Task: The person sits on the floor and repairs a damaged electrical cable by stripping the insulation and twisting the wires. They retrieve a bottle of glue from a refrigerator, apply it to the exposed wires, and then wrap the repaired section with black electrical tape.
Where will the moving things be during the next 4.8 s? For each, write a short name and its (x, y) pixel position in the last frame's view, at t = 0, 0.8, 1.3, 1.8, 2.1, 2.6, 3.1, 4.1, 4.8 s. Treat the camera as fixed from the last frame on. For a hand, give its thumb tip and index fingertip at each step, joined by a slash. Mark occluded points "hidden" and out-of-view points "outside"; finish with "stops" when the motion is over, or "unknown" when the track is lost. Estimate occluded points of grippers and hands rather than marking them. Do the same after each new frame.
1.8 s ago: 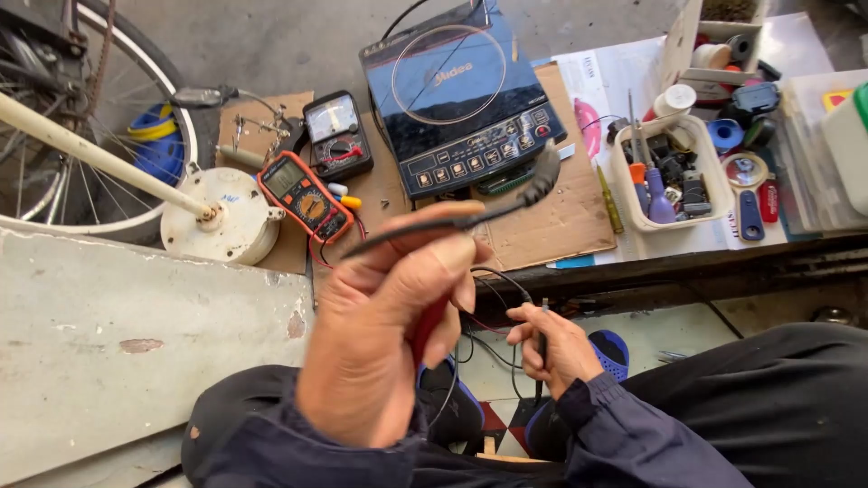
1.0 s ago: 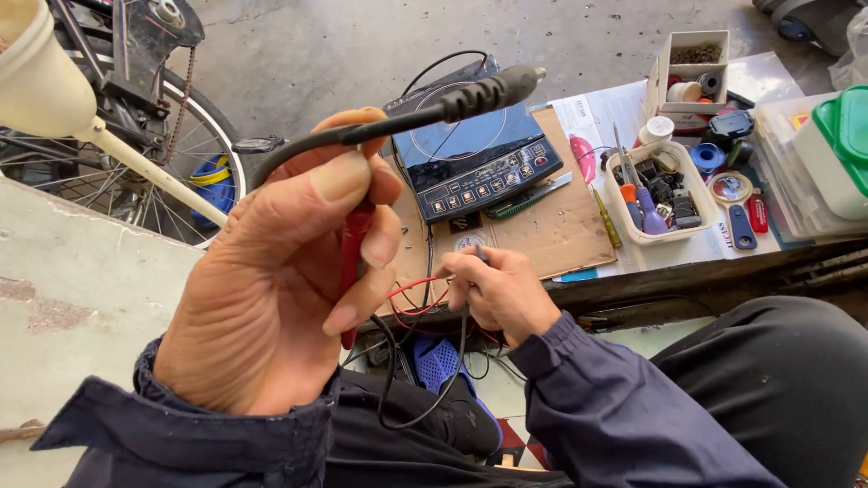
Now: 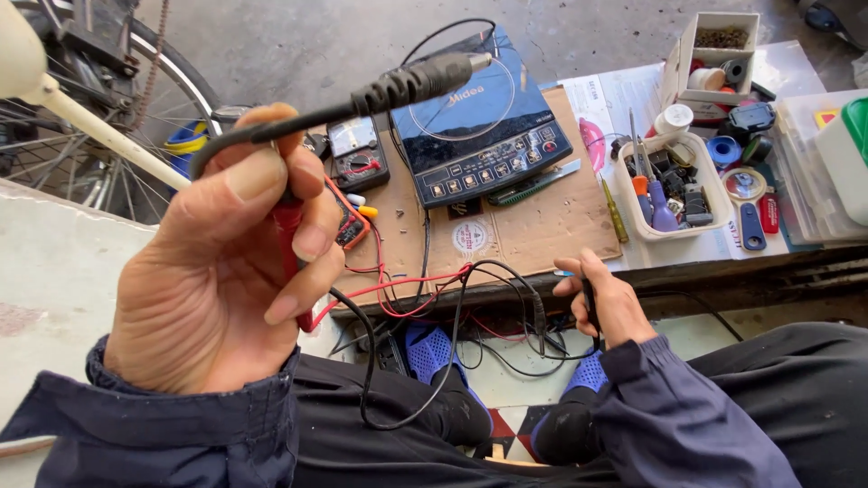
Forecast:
black cable with barrel plugs: (271, 130) (353, 127) (346, 129) (316, 143) (313, 152) (291, 165) (251, 181) (464, 284) (463, 307)
red multimeter probe: (290, 241) (345, 228) (337, 227) (317, 227) (316, 233) (296, 232) (259, 245) (458, 327) (459, 333)
black multimeter probe: (590, 301) (601, 407) (600, 402) (591, 395) (586, 390) (569, 387) (560, 383) hidden hidden
left hand: (256, 170)/(289, 124) (338, 165)/(373, 123) (332, 162)/(367, 125) (305, 172)/(335, 140) (305, 180)/(331, 183) (284, 187)/(295, 166) (239, 209)/(255, 175) (479, 294)/(488, 289) (488, 308)/(494, 298)
right hand: (588, 250)/(555, 261) (562, 383)/(574, 364) (567, 377)/(555, 380) (561, 369)/(542, 369) (561, 365)/(542, 367) (549, 365)/(526, 369) (538, 353)/(518, 379) (517, 372)/(519, 403) (514, 366)/(523, 394)

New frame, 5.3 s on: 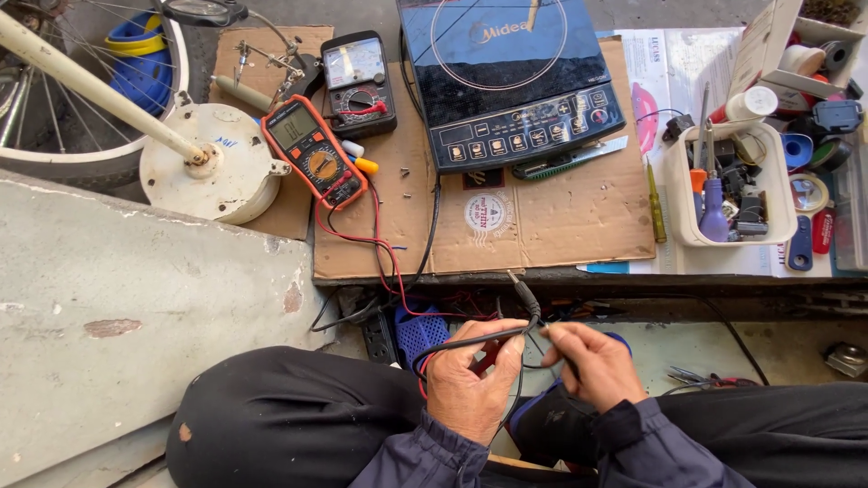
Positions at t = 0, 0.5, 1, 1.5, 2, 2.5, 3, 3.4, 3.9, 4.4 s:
black cable with barrel plugs: (488, 338) (491, 393) (485, 384) (496, 371) (496, 367) (490, 362) (523, 355) (523, 363) (523, 360) (499, 342)
red multimeter probe: (486, 359) (472, 403) (466, 400) (465, 396) (463, 393) (462, 389) (512, 379) (518, 379) (513, 382) (492, 364)
black multimeter probe: (570, 363) (573, 351) (578, 357) (578, 339) (577, 336) (576, 335) (579, 377) (574, 372) (577, 372) (587, 381)
left hand: (516, 339)/(524, 327) (502, 401)/(511, 390) (499, 393)/(505, 381) (506, 379)/(513, 371) (505, 377)/(512, 367) (510, 375)/(516, 367) (543, 362)/(553, 346) (543, 365)/(553, 351) (548, 366)/(556, 352) (522, 340)/(538, 344)
right hand: (555, 329)/(540, 335) (573, 321)/(530, 311) (578, 329)/(546, 321) (580, 326)/(553, 323) (578, 321)/(555, 315) (579, 317)/(552, 308) (575, 339)/(552, 346) (570, 344)/(561, 368) (573, 343)/(562, 357) (573, 326)/(561, 368)

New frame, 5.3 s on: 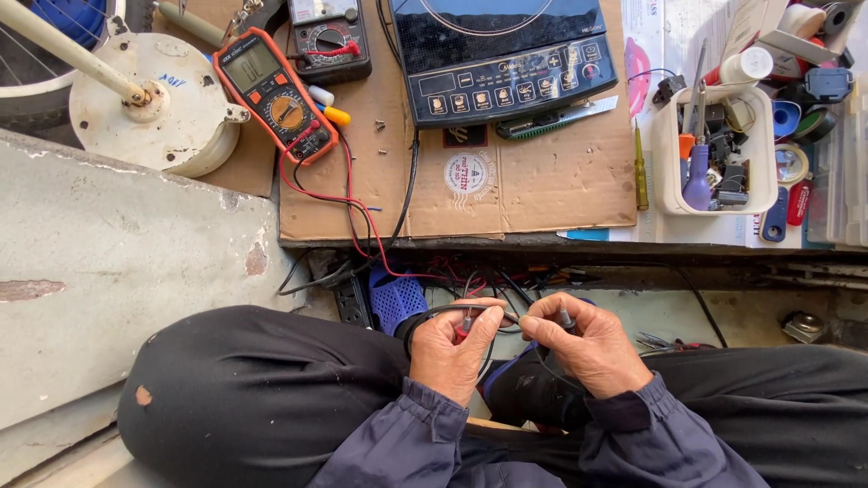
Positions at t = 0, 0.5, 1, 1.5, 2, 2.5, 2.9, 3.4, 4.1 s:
black cable with barrel plugs: (472, 306) (473, 298) (475, 293) (474, 293) (481, 298) (519, 366) (553, 436) (591, 47) (535, 72)
red multimeter probe: (462, 329) (467, 325) (462, 305) (461, 303) (468, 303) (503, 397) (472, 287) (438, 165) (468, 140)
black multimeter probe: (562, 327) (561, 323) (564, 319) (564, 318) (563, 310) (554, 308) (547, 305) (537, 303) (537, 303)
left hand: (496, 310)/(505, 313) (508, 309)/(500, 299) (494, 292)/(495, 281) (495, 291)/(498, 285) (515, 302)/(502, 286) (613, 420)/(631, 412) (592, 482)/(652, 468) (624, 36)/(632, 30) (534, 56)/(530, 84)
right hand: (525, 321)/(533, 332) (523, 314)/(530, 332) (530, 308)/(527, 306) (531, 314)/(524, 309) (521, 311)/(521, 308) (552, 299)/(487, 359) outside/(765, 344) outside/(862, 176) (622, 175)/(616, 154)

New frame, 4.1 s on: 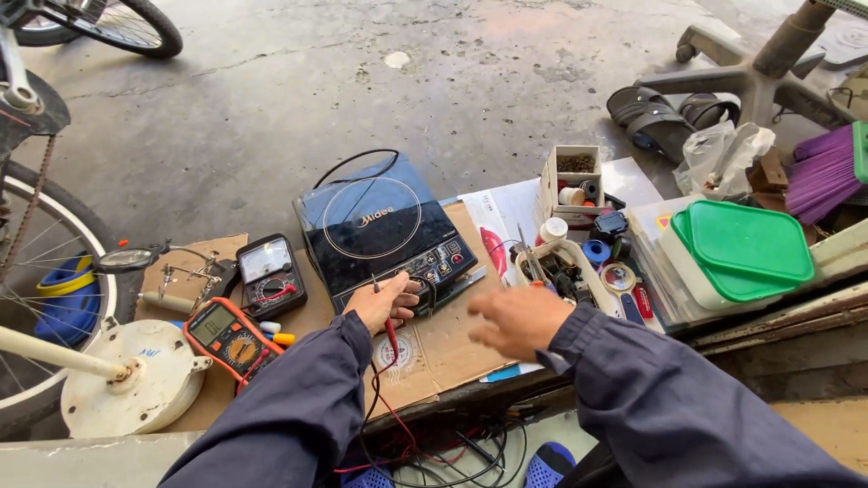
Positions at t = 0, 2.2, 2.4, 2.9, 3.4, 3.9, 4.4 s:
red multimeter probe: (389, 329) outside outside hidden hidden hidden hidden

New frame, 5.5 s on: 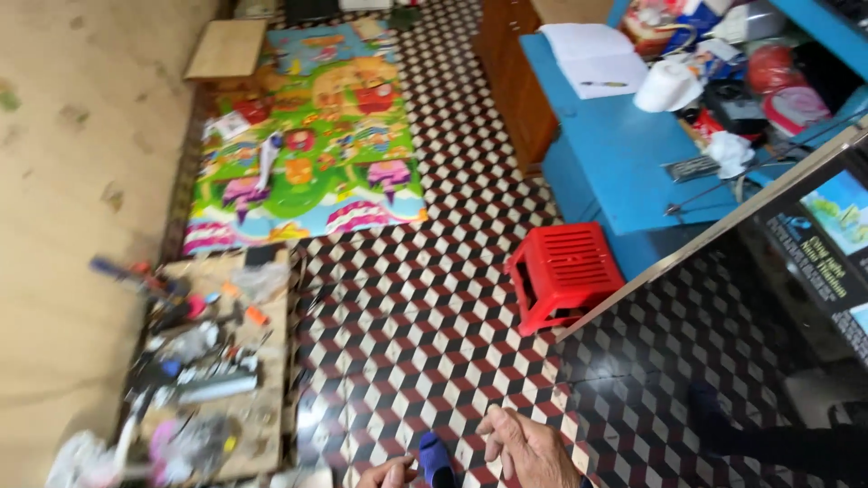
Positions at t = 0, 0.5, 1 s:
left hand: (398, 461)/(414, 458) (479, 314)/(488, 326) (543, 214)/(549, 225)
right hand: (496, 401)/(477, 441) (568, 308)/(540, 341) (701, 236)/(663, 248)

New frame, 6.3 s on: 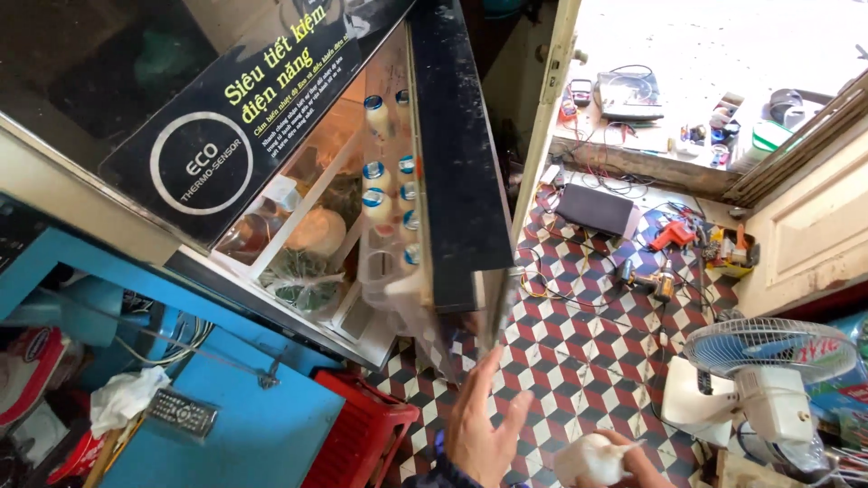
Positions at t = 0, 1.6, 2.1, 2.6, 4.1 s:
white plastic glue bottle: (591, 461) (651, 272) (764, 190) (745, 157) (696, 4)
glossy black refrigerator door: (454, 203) (323, 238) (323, 238) hidden hidden
right hand: (574, 482)/(592, 430) (651, 270)/(664, 259) (762, 187)/(771, 181) (743, 153)/(748, 149) (823, 0)/(825, 4)

